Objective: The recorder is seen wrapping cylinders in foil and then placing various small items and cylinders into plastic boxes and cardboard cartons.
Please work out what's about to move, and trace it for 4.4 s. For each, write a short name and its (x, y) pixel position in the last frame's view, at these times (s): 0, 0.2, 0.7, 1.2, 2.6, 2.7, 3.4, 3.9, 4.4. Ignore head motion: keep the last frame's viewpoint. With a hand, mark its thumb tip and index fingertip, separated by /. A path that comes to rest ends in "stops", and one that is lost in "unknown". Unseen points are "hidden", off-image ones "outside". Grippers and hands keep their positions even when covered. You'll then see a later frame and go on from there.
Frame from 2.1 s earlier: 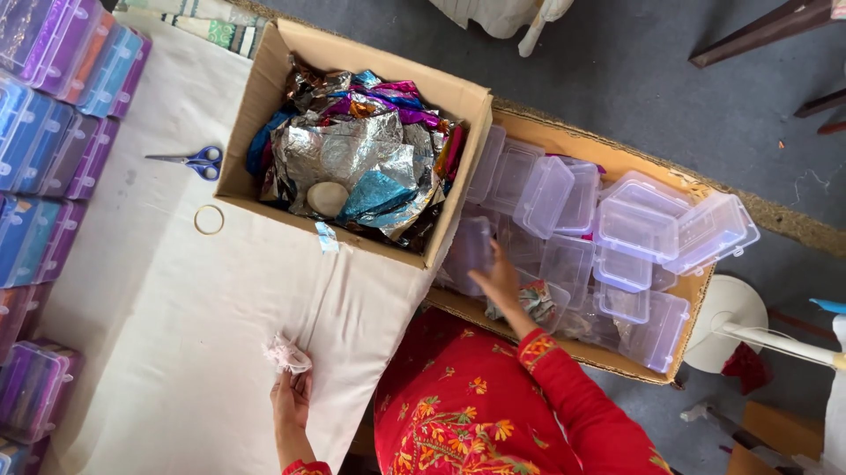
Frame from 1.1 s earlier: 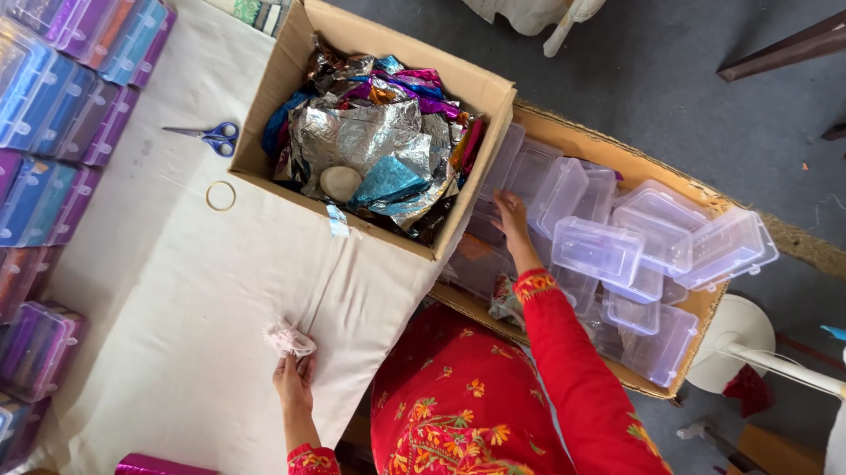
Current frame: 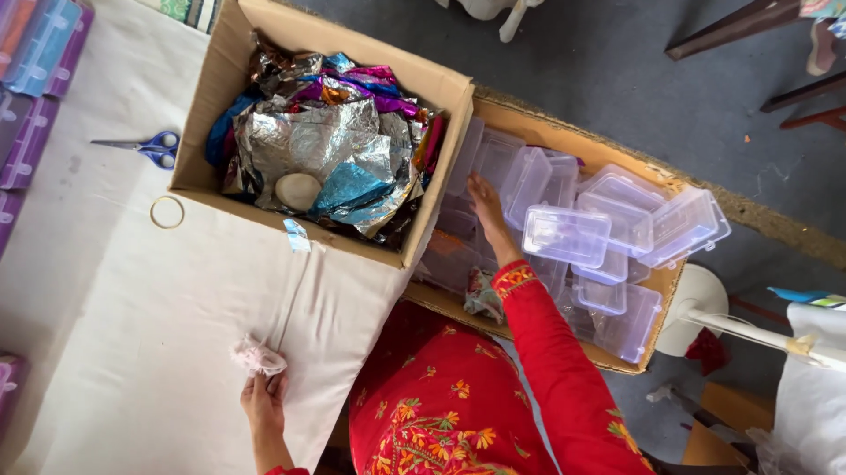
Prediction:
crumpled pale pink cloth: (259, 356) (259, 359) (261, 356) (265, 350) (272, 345) (274, 345) (284, 443) (274, 429) (294, 302)
clear plastic hinged box: (525, 186) (525, 183) (542, 170) (555, 170) (589, 152) (607, 126) (258, 331) stops
clear plastic hinged box: (566, 235) (566, 235) (544, 243) (522, 240) (522, 240) (522, 240) hidden hidden hidden
clear plastic hinged box: (619, 222) (619, 222) (619, 222) (616, 233) (623, 245) (623, 245) hidden hidden hidden
left hand: (259, 367)/(266, 359) (261, 368)/(267, 357) (261, 368)/(269, 358) (266, 363)/(273, 355) (274, 357)/(281, 349) (276, 357)/(283, 350) (293, 449)/(297, 435) (280, 450)/(273, 443) (230, 431)/(192, 425)
right hand: (471, 183)/(472, 172) (481, 185)/(490, 171) (542, 230)/(566, 216) (546, 187)/(584, 195) (580, 194)/(594, 193) (586, 194)/(601, 188) (298, 372)/(269, 376) (288, 431)/(270, 412) (289, 305)/(285, 290)

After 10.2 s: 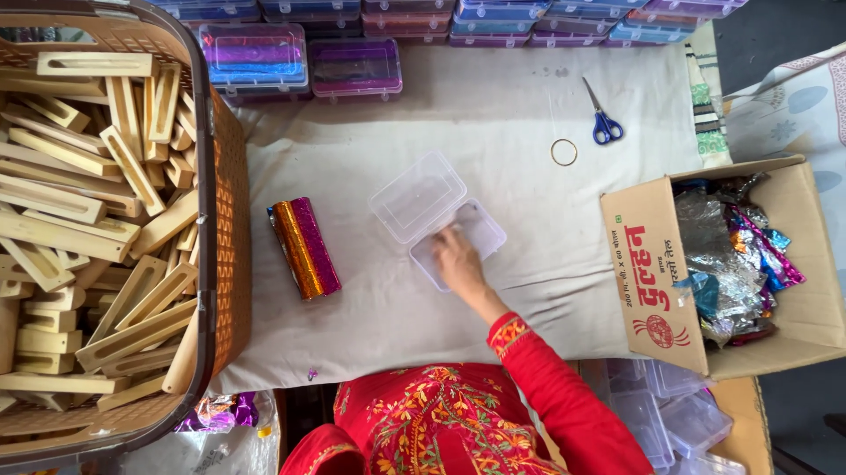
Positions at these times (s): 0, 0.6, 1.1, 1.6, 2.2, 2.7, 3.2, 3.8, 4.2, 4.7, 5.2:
crumpled pale pink cloth: (440, 241) (421, 265) (460, 248) (464, 240) (444, 236) (444, 258) (415, 252) (425, 266) (464, 248) (429, 247) (414, 259)
right hand: (443, 250)/(436, 241) (419, 270)/(420, 260) (459, 246)/(462, 241) (464, 242)/(459, 235) (449, 246)/(438, 232) (444, 263)/(436, 260) (425, 259)/(415, 251) (429, 266)/(425, 260) (461, 257)/(455, 245) (439, 258)/(429, 248) (419, 271)/(413, 261)

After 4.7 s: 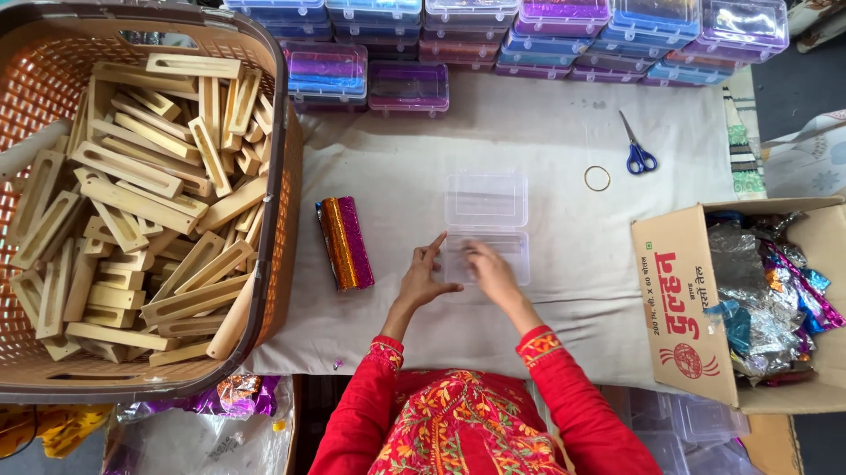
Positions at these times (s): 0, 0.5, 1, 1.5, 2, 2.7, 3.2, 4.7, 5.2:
crumpled pale pink cloth: (467, 253) (451, 263) (473, 245) (484, 269) (455, 266) (503, 241) (466, 267) (491, 246) (474, 249)
right hand: (476, 265)/(467, 255) (455, 276)/(450, 266) (470, 260)/(464, 246) (487, 272)/(479, 272) (459, 268)/(449, 264) (501, 261)/(498, 246) (465, 268)/(468, 266) (496, 262)/(495, 252) (476, 257)/(470, 243)

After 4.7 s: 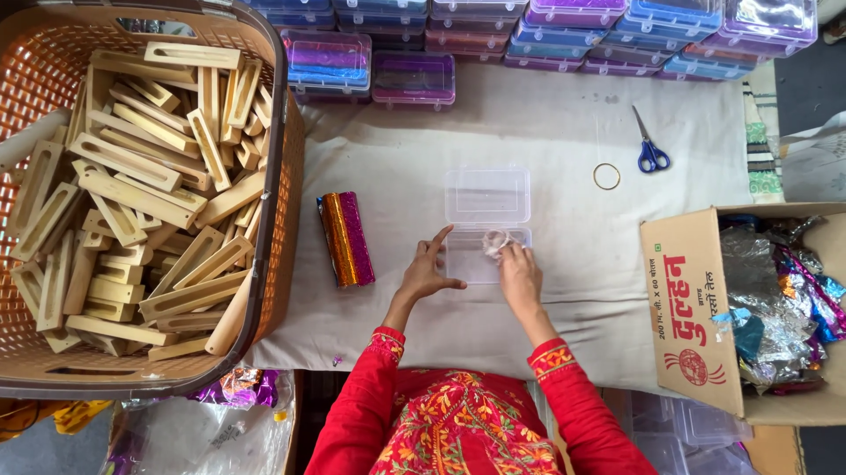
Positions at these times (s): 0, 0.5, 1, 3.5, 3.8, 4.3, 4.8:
crumpled pale pink cloth: (496, 244) (479, 247) (507, 244) (507, 244) (507, 244) (476, 249) (498, 262)
right hand: (501, 261)/(500, 251) (480, 255)/(475, 241) (514, 275)/(522, 255) unknown

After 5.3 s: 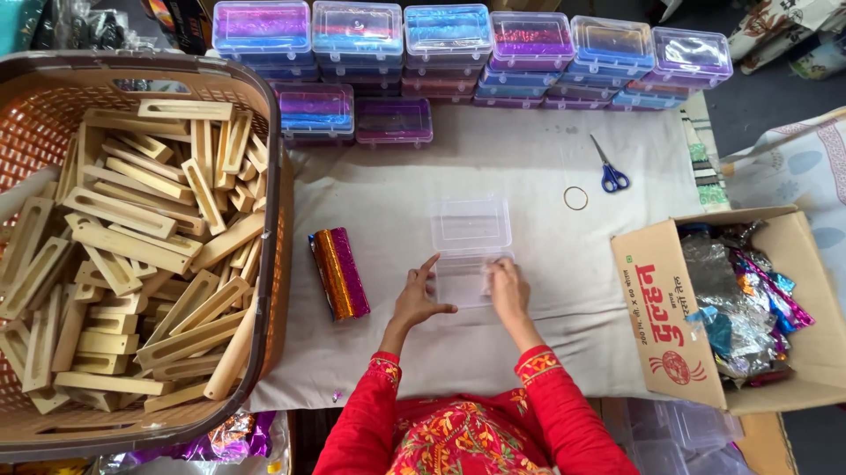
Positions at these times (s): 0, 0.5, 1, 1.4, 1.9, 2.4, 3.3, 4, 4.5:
crumpled pale pink cloth: (492, 274) (446, 280) (451, 287) (483, 266) (445, 288) (477, 279) (465, 290) (485, 267) (472, 288)
right hand: (485, 276)/(482, 265) (454, 283)/(443, 271) (460, 294)/(453, 289) (487, 269)/(480, 259) (452, 294)/(452, 287) (486, 281)/(479, 278) (472, 295)/(471, 291) (486, 275)/(486, 259) (467, 279)/(478, 284)

